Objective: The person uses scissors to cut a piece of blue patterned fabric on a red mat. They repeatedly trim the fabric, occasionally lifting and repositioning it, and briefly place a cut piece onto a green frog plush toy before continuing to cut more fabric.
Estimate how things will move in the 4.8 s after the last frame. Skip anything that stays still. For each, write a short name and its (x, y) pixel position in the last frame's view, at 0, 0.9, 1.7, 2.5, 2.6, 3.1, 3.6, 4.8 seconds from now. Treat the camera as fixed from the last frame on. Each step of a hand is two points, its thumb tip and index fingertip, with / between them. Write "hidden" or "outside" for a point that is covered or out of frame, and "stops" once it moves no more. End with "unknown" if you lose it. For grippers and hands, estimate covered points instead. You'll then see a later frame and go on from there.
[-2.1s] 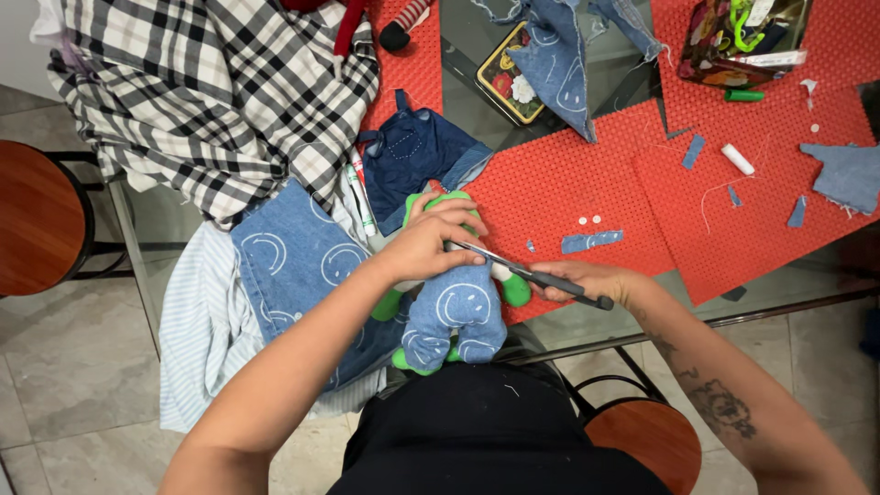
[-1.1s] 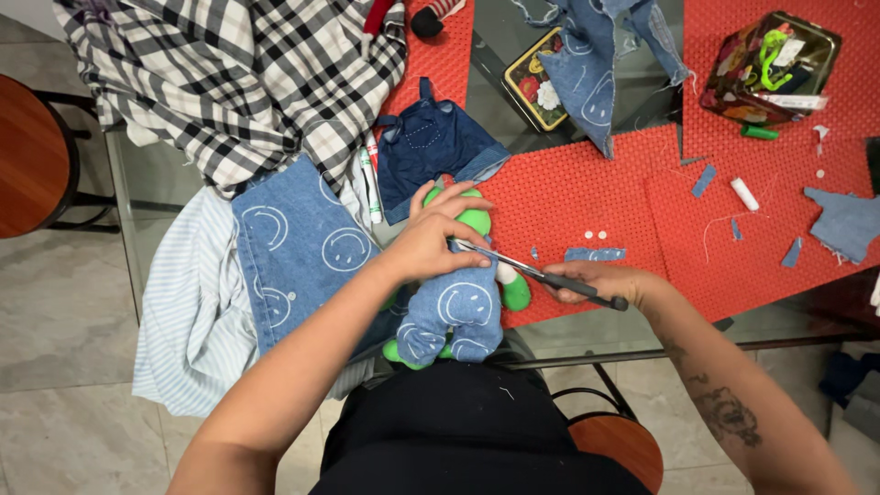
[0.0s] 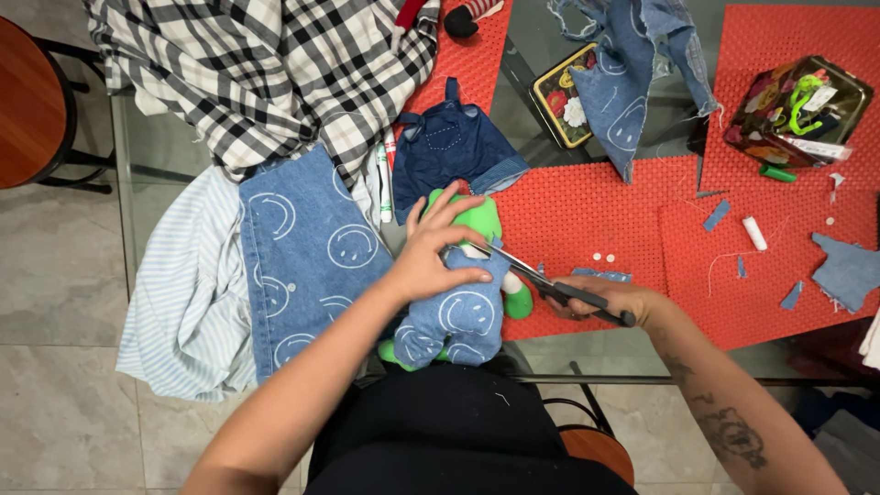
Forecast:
black-handled scissors: (545, 285) (546, 292) (539, 296) (536, 297) (538, 297) (532, 292) (530, 292) (585, 237)
left hand: (487, 286)/(481, 252) (493, 286)/(490, 268) (492, 286)/(492, 272) (494, 286)/(491, 273) (496, 285)/(492, 272) (498, 287)/(494, 273) (497, 288)/(492, 274) (491, 278)/(480, 260)
right hand: (571, 310)/(555, 312) (567, 321)/(557, 317) (563, 319)/(544, 320) (558, 315)/(548, 324) (557, 314)/(549, 322) (552, 314)/(542, 321) (545, 323)/(534, 317) (549, 237)/(567, 229)

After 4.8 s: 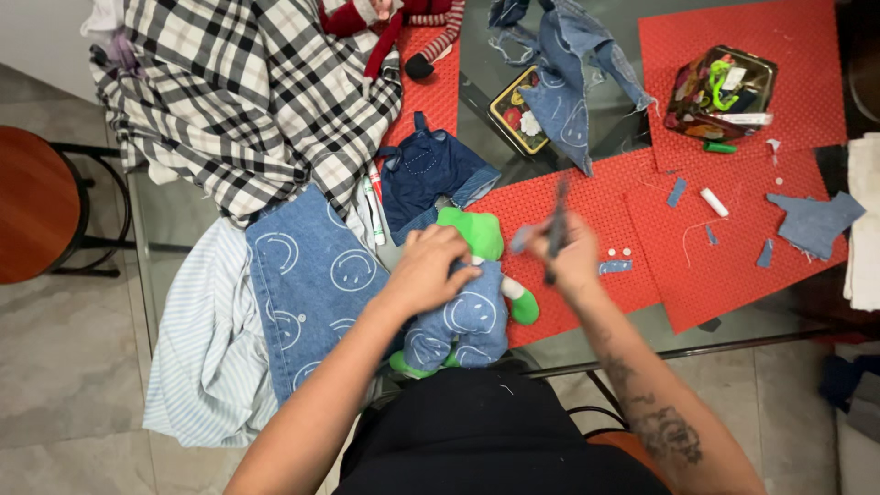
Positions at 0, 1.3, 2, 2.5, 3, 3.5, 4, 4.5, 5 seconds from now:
black-handled scissors: (557, 231) (529, 255) (538, 258) (542, 261) (537, 265) (534, 267) (529, 269) (523, 274) (517, 274)
small notched denim scrap: (521, 241) (553, 202) stops
left hand: (477, 280)/(465, 265) (462, 244)/(450, 238) (451, 235)/(453, 226) (474, 280)/(473, 255) (479, 276)/(478, 269) (484, 272)/(484, 239) (486, 278)/(482, 263) stops
right hand: (525, 236)/(540, 227) (534, 285)/(542, 264) (543, 282)/(546, 274) (552, 279)/(567, 278) (550, 283)/(559, 284) (551, 279)/(557, 286) (542, 289)/(548, 291) (540, 291)/(545, 299) (536, 291)/(549, 300)

